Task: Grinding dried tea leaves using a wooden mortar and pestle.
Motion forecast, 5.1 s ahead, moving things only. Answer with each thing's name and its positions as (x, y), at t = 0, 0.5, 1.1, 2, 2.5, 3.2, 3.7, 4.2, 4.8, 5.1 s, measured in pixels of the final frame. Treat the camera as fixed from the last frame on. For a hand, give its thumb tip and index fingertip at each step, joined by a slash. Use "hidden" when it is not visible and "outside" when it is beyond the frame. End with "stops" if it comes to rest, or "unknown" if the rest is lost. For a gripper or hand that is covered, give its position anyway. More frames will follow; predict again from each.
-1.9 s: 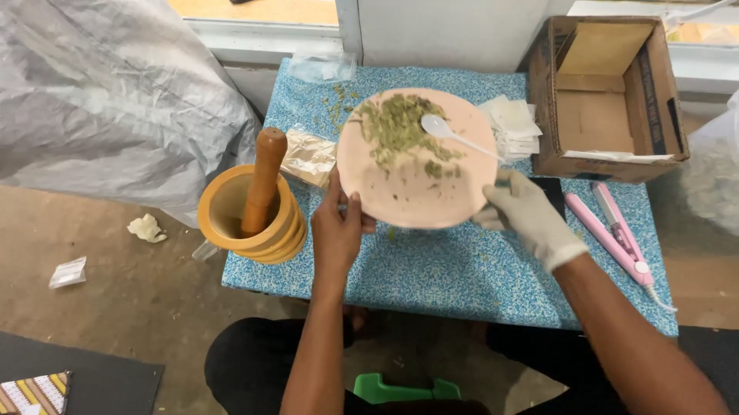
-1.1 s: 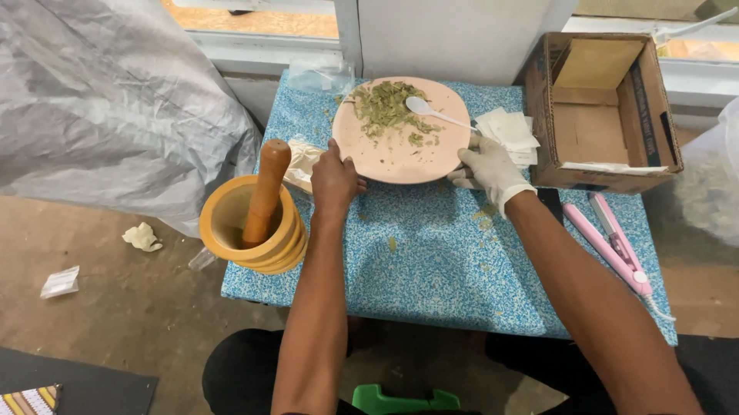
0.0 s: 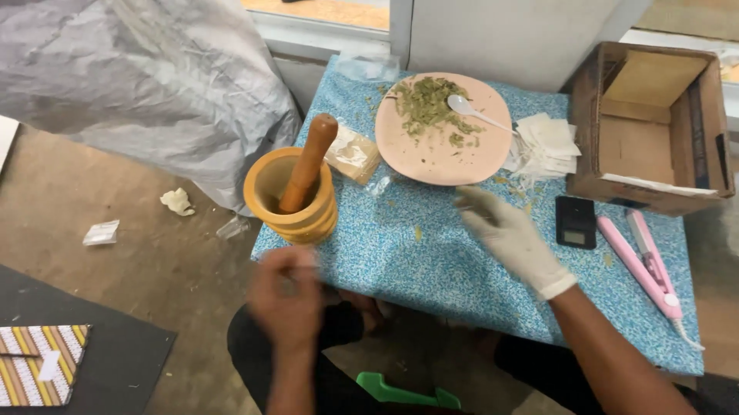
wooden mortar: (291, 195) (289, 196) (480, 212) (504, 214) stops
wooden pestle: (308, 163) (307, 163) (512, 185) (539, 185) (537, 180) (532, 178) (526, 172) (528, 179) (502, 173) (492, 176)
left hand: (303, 255)/(302, 255) (303, 235)/(267, 170) (502, 266)/(456, 178) (481, 247)/(467, 143) (435, 326)/(436, 275) (317, 356)/(308, 375) (263, 355)/(255, 367) (452, 225)/(453, 188) (507, 191)/(504, 185) (508, 189)/(515, 178)
right hand: (462, 213)/(454, 190) (304, 227)/(318, 157) (489, 258)/(504, 194) (605, 183)/(598, 144) (562, 164)/(549, 147) (554, 161)/(546, 140) (546, 157)/(538, 139) (525, 162)/(529, 147) (531, 155)/(533, 154) outside

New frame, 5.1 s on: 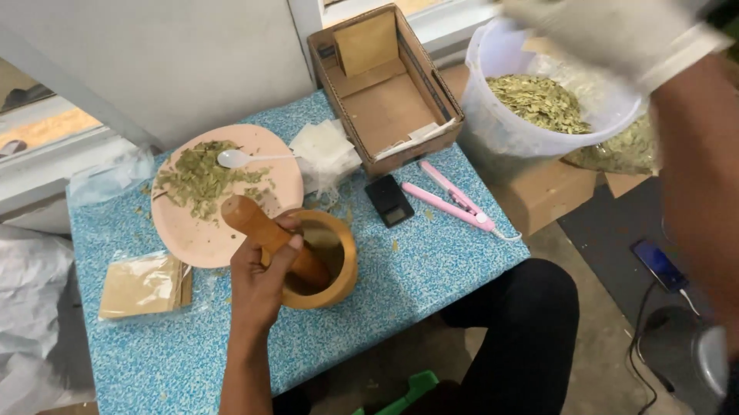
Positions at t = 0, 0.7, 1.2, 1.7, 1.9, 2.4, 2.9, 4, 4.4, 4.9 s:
wooden mortar: (312, 259) (312, 259) (312, 259) (312, 259) (312, 259) (356, 247) (368, 242) (346, 246) stops
wooden pestle: (275, 240) (271, 243) (284, 240) (297, 234) (296, 235) (319, 232) (332, 228) (295, 236) (154, 269) (146, 227)
handful of dried tea leaves: hidden hidden (529, 91) (531, 99) (524, 101) (554, 82) (564, 71) (365, 171) (338, 229) (347, 241)
left hand: (297, 240)/(298, 224) (302, 246)/(305, 232) (306, 236)/(307, 231) (319, 232)/(318, 230) (319, 232)/(318, 229) (342, 230)/(341, 229) (357, 224)/(352, 223) (313, 227)/(309, 203) (173, 254)/(199, 221) (188, 202)/(173, 198)
right hand: (517, 15)/(508, 28) (526, 141)/(516, 90) (545, 105)/(537, 76) (534, 131)/(525, 83) (535, 128)/(519, 89) (557, 96)/(549, 72) (556, 93)/(551, 75) (354, 190)/(337, 176) (343, 232)/(314, 218) (351, 243)/(333, 232)

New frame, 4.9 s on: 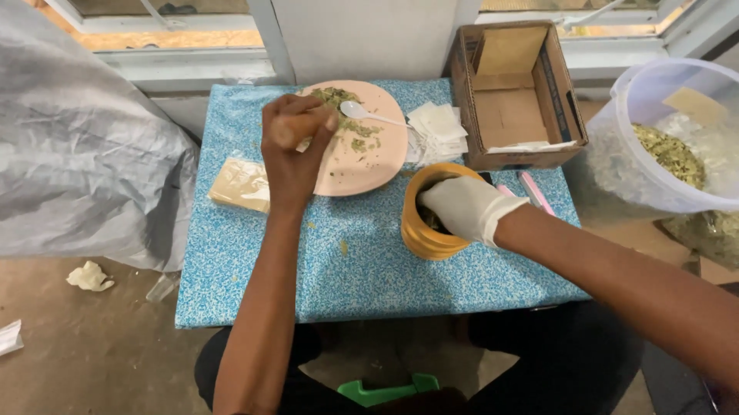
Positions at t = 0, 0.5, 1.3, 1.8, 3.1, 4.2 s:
wooden pestle: (300, 127) (323, 169) stops
left hand: (338, 120)/(327, 112) (336, 174)/(335, 157) (338, 183)/(327, 162) (320, 163)/(301, 136) (445, 248)/(422, 158) (447, 256)/(393, 160)
right hand: (438, 216)/(422, 202) (431, 224)/(428, 217) (652, 63)/(646, 64) (632, 168)/(648, 123) (626, 176)/(663, 132) (620, 133)/(630, 93)

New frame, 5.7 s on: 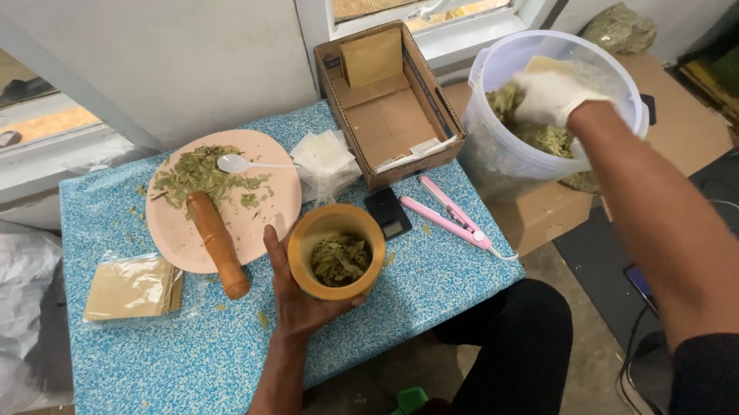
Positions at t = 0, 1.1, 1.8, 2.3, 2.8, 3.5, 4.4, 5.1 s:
wooden mortar: (336, 251) (339, 253) (339, 249) (341, 248) (337, 248) (329, 254) (327, 258) (323, 261)
handful of dried tea leaves: (506, 101) (506, 108) (550, 96) (492, 120) (347, 180) (331, 256) (342, 255) (342, 255)
left hand: (361, 293)/(265, 230) (364, 296)/(261, 227) (358, 299)/(261, 229) (361, 299)/(265, 221) (362, 306)/(262, 221) (356, 309)/(271, 221) (348, 308)/(262, 233) (307, 273)/(288, 222)
right hand: (521, 118)/(517, 99) (482, 154)/(486, 99) (539, 114)/(541, 93) unknown

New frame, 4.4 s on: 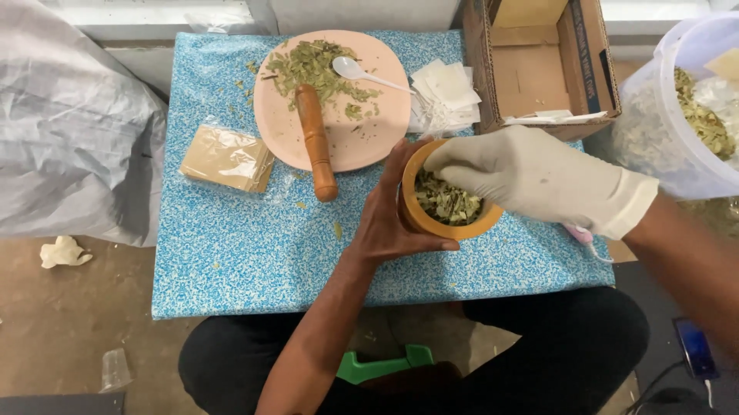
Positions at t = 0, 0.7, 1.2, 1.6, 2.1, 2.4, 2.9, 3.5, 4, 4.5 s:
wooden mortar: (449, 191) (454, 192) (464, 194) (464, 194) (463, 187) (459, 186) (454, 195) (446, 194) stops
handful of dried tea leaves: hidden hidden (709, 109) (737, 109) outside (672, 130) (463, 174) (444, 193) hidden hidden
left hand: (453, 247)/(401, 143) (440, 198)/(434, 139) (464, 203)/(467, 166) (477, 217)/(461, 184) (467, 244)/(436, 127) (463, 245)/(431, 130) (456, 262)/(418, 133) (452, 251)/(423, 139) (331, 177)/(347, 143) (300, 191)/(337, 159)
right hand: (444, 172)/(425, 173) outside/(732, 66) (697, 123)/(709, 115) (716, 107)/(718, 103) (722, 106)/(719, 100) unknown

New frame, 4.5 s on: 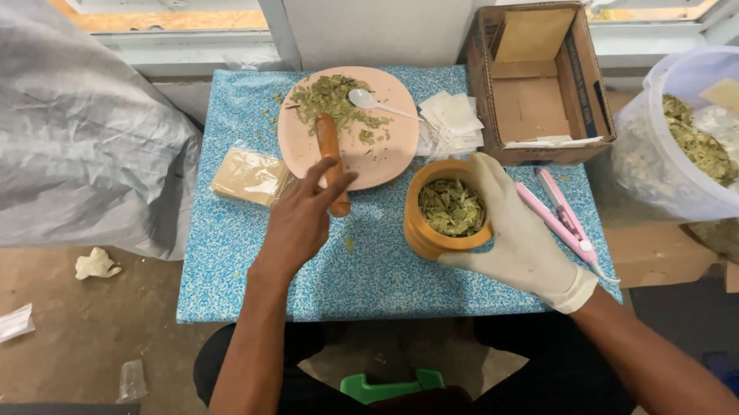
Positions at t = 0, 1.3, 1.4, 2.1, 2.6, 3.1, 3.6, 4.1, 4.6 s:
wooden mortar: (450, 210) (444, 213) (444, 213) (444, 213) (444, 213) (444, 213) (440, 207) (418, 216) (420, 221)
wooden pestle: (333, 164) (333, 169) (334, 167) (332, 154) (491, 100) (508, 139) (476, 177) (440, 196) (420, 192)
left hand: (317, 205)/(352, 176) (377, 279)/(374, 261) (365, 275)/(364, 254) (339, 188)/(352, 158) (518, 114)/(482, 64) (448, 255)/(401, 139) (458, 259)/(395, 154) (351, 238)/(351, 177) (266, 213)/(269, 159)
right hand: (436, 260)/(449, 167) (352, 165)/(331, 179) (355, 158)/(334, 174) (536, 165)/(520, 122) (476, 185)/(553, 23) (483, 128)/(485, 105) (444, 163)/(451, 147) (401, 200)/(400, 176) (387, 198)/(379, 176)

